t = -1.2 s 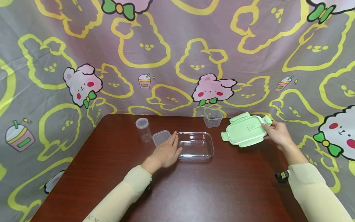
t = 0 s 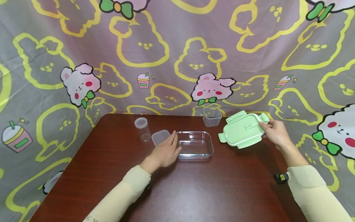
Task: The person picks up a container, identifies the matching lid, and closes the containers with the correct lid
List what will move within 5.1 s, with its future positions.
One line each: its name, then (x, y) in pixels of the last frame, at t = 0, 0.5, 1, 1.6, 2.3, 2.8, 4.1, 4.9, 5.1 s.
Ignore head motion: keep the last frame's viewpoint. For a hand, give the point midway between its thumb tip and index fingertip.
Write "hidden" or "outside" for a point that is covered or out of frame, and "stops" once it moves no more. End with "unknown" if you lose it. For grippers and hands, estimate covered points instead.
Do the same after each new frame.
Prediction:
green snap-lock lid: (243, 129) (244, 130) (242, 131) (241, 131) (241, 131) (241, 132) (237, 132) stops
right hand: (260, 123) (261, 123) (259, 123) (259, 123) (258, 123) (257, 123) (253, 121) stops

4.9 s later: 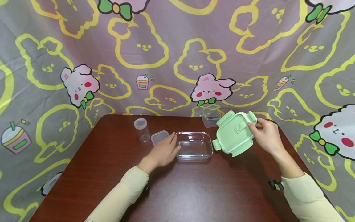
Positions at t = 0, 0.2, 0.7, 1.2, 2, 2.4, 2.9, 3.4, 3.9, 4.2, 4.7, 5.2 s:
green snap-lock lid: (235, 133) (236, 132) (235, 130) (234, 128) (230, 127) (228, 127) (224, 127) (218, 128) (214, 129) (214, 129) (216, 128) (213, 130)
left hand: (178, 141) (179, 141) (181, 140) (181, 138) (182, 134) (184, 131) (188, 130) (194, 133) (194, 135) (194, 135) (193, 135) (196, 133)
right hand: (250, 122) (250, 121) (251, 120) (251, 118) (248, 120) (247, 120) (244, 120) (236, 121) (232, 121) (231, 121) (234, 120) (231, 122)

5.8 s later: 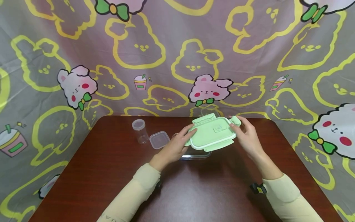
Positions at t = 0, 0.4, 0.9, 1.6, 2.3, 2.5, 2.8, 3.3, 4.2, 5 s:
green snap-lock lid: (211, 133) (210, 133) (206, 132) (203, 129) (200, 126) (200, 126) (200, 127) (197, 129) (195, 130) (193, 133)
left hand: (193, 136) (193, 137) (191, 139) (187, 136) (183, 130) (182, 129) (181, 128) (179, 127) (177, 127) (176, 130)
right hand: (231, 121) (229, 122) (228, 124) (226, 125) (221, 127) (221, 126) (220, 126) (218, 128) (214, 127) (212, 130)

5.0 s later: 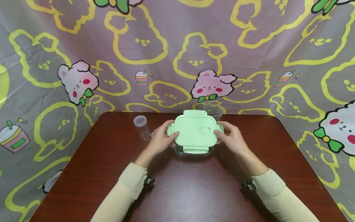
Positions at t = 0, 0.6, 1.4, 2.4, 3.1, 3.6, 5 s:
green snap-lock lid: (195, 131) (194, 133) (194, 135) (194, 138) (193, 141) stops
left hand: (178, 127) (176, 129) (177, 130) (179, 140) (179, 141) stops
right hand: (214, 128) (213, 129) (211, 130) (208, 139) stops

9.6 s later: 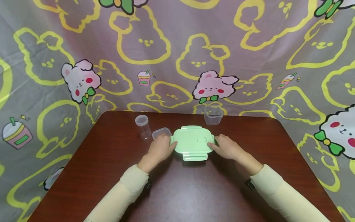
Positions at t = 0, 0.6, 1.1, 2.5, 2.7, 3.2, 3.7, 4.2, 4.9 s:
left hand: (173, 145) (173, 145) (176, 146) (176, 144) (175, 144) (183, 137) (187, 133) stops
right hand: (211, 146) (209, 145) (208, 147) (208, 147) (209, 145) (205, 137) (199, 135) stops

